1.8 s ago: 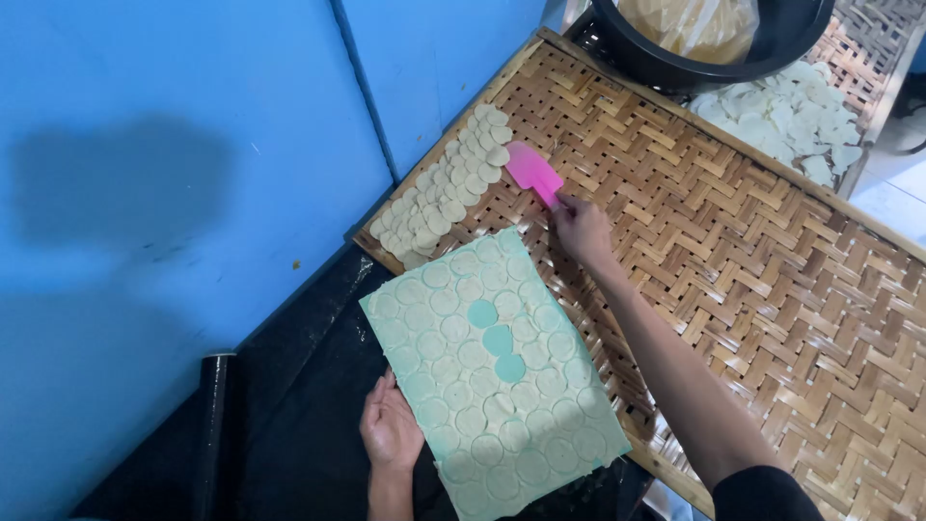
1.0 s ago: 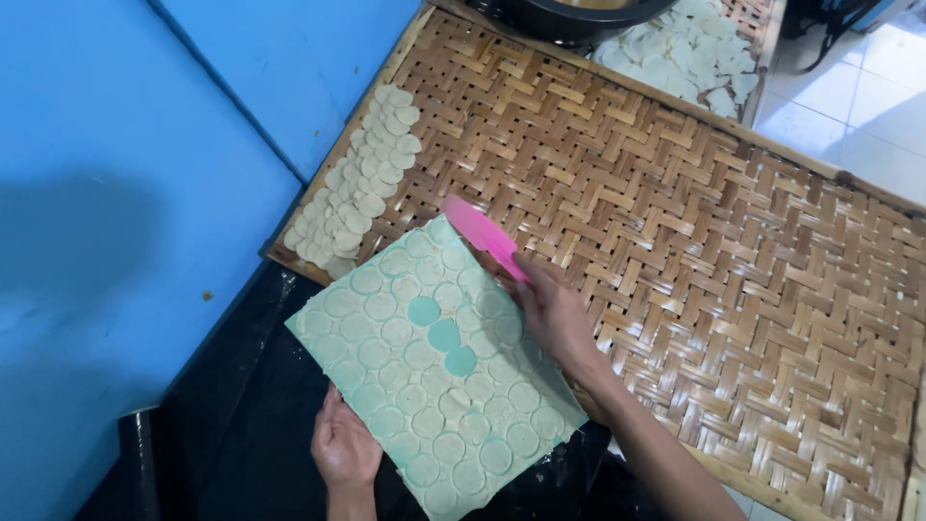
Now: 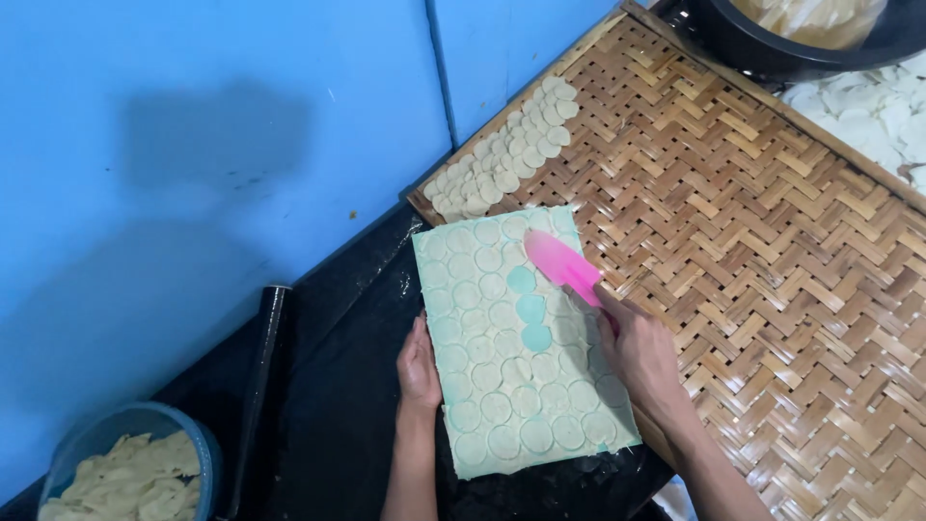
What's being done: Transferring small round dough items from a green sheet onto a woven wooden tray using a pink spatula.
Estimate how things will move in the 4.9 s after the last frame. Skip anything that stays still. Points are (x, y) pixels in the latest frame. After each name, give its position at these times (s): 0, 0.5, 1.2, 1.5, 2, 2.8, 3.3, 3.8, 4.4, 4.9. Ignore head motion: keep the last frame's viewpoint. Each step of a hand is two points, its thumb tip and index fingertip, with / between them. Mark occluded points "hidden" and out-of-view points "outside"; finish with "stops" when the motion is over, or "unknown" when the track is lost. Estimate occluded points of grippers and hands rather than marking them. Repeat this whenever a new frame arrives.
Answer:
pink spatula: (563, 265) (556, 268) (574, 226) (608, 126) (593, 96) (546, 217) (534, 240) (527, 240) (535, 241) (542, 252)
small dough round: (515, 255) (518, 253) (537, 200) (574, 101) (563, 77) stops
right hand: (605, 316)/(601, 286) (598, 312)/(594, 288) (609, 277)/(597, 263) (628, 173)/(628, 163) (609, 129)/(614, 119) (596, 263)/(590, 234) (579, 284)/(570, 255) (572, 278)/(566, 257) (583, 284)/(574, 257) (591, 294)/(579, 270)

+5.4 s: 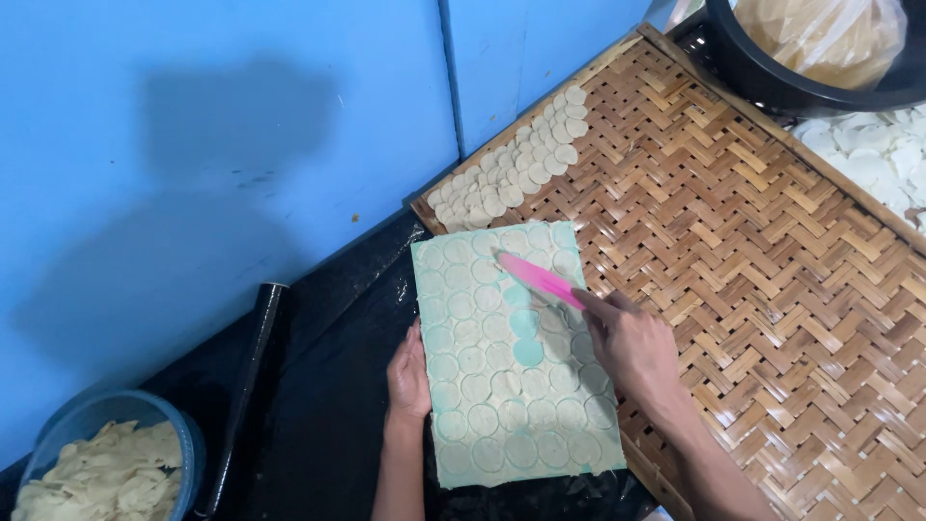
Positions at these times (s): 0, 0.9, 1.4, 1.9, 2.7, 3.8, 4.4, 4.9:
pink spatula: (538, 278) (521, 259) (591, 162) (607, 98) (629, 91) (533, 269) stops
small dough round: (485, 245) (482, 242) (562, 134) (580, 77) (583, 89) stops
right hand: (589, 318)/(575, 293) (563, 300)/(557, 281) (615, 206)/(614, 192) (621, 128)/(628, 121) (650, 145)/(650, 113) (581, 308)/(573, 283) stops

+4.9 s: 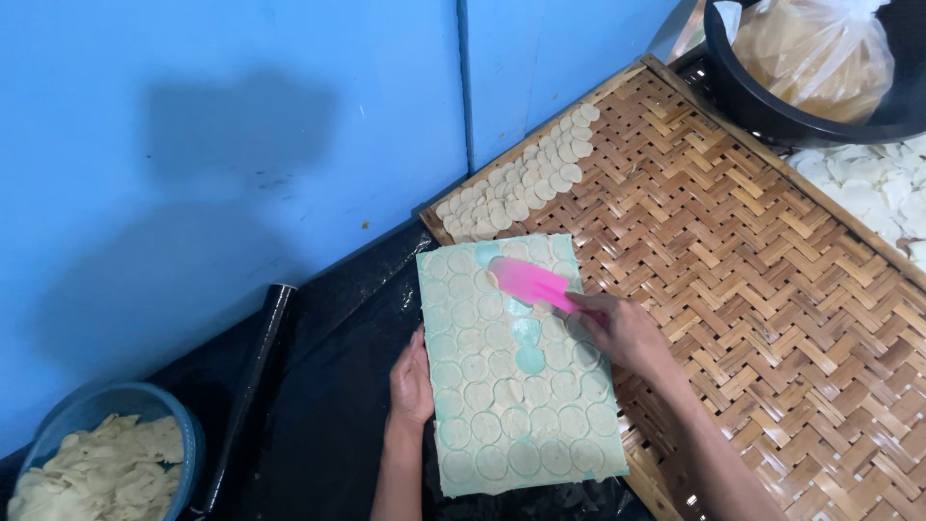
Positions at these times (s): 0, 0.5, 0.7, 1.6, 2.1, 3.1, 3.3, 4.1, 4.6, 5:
pink spatula: (531, 284) (554, 248) (611, 170) (635, 112) (611, 154) (557, 312) (546, 319) (543, 316) (532, 319) (595, 237)
small dough round: (493, 278) (510, 230) (574, 145) (600, 97) stops
small dough round: (491, 308) (491, 308) (491, 308) (491, 308) (491, 308) (491, 308) (491, 308) (491, 308) (487, 302) (560, 210)
right hand: (583, 319)/(572, 296) (597, 292)/(586, 272) (638, 218)/(639, 200) (651, 144)/(653, 129) (641, 201)/(643, 181) (603, 360)/(598, 336) (593, 361)/(587, 336) (583, 356)/(579, 333) (577, 358)/(568, 340) (622, 285)/(622, 267)

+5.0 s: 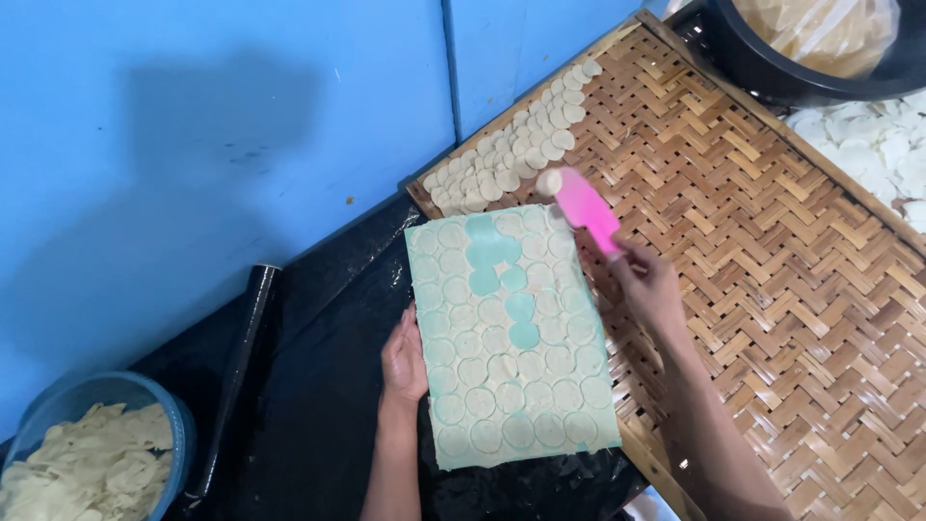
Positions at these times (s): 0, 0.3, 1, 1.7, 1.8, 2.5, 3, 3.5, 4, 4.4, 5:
pink spatula: (586, 210) (622, 123) (605, 94) (518, 254) (511, 259) (519, 285) (497, 260) (501, 265) (495, 267) (579, 191) (607, 120)
small dough round: (550, 182) (593, 96) (585, 82) stops
small dough round: (453, 263) (453, 263) (453, 263) (453, 263) (453, 263) (453, 263) (453, 263) (461, 261) (455, 255) (542, 165) (579, 95)
right hand: (614, 258)/(613, 239) (637, 163)/(643, 149) (630, 140)/(627, 107) (562, 300)/(558, 272) (554, 306)/(546, 276) (568, 324)/(555, 298) (546, 302)/(535, 275) (552, 303)/(539, 278) (548, 305)/(532, 287) (606, 244)/(600, 224) (622, 158)/(625, 146)

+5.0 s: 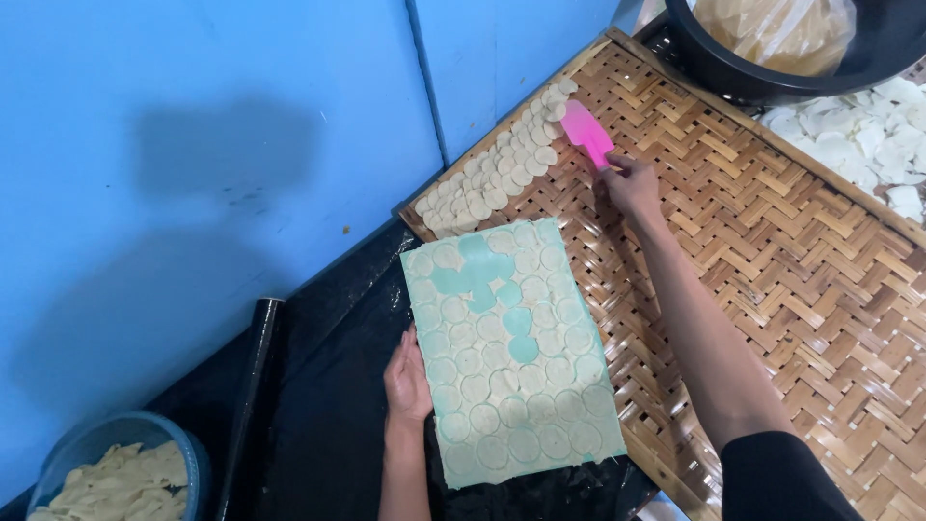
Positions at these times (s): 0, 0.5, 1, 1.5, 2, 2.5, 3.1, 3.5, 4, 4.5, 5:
pink spatula: (587, 133) (600, 130) (566, 207) (551, 253) (550, 265) (554, 267) (540, 266) (531, 265) (530, 262) (512, 269) (512, 270)
small dough round: (557, 111) (574, 123) stops
small dough round: (501, 242) (501, 242) (501, 242) (501, 242) (501, 242) (501, 242) (501, 242) (501, 242) (501, 242) (468, 261) (464, 262)
right hand: (605, 169)/(607, 156) (607, 161)/(618, 143) (600, 255)/(601, 231) (583, 310)/(579, 279) (588, 325)/(582, 289) (594, 321)/(587, 289) (581, 316)/(573, 288) (571, 313)/(561, 284) (570, 307)/(560, 282) (555, 313)/(544, 290) (556, 313)/(549, 283)

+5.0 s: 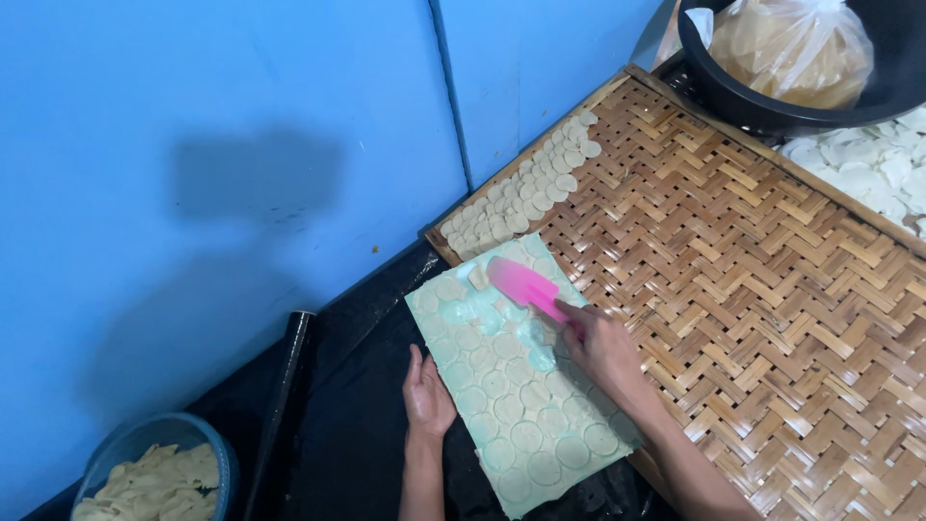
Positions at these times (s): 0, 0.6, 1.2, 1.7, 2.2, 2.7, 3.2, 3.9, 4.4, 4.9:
pink spatula: (527, 287) (514, 302) (632, 159) (603, 138) (613, 182) (575, 285) (569, 285) (558, 275) (561, 287) (545, 287)
small dough round: (479, 276) (474, 287) (605, 137) (587, 125) (590, 134) stops
small dough round: (529, 274) (529, 274) (529, 274) (529, 274) (529, 274) (529, 274) (529, 274) (529, 274) (526, 270) (509, 272)
right hand: (570, 329)/(563, 300) (555, 337)/(546, 312) (648, 199)/(654, 180) (625, 166)/(625, 147) (647, 231)/(644, 211) (611, 332)/(608, 306) (612, 330)/(601, 301) (608, 321)/(593, 293) (599, 320)/(594, 297) (598, 328)/(586, 308)

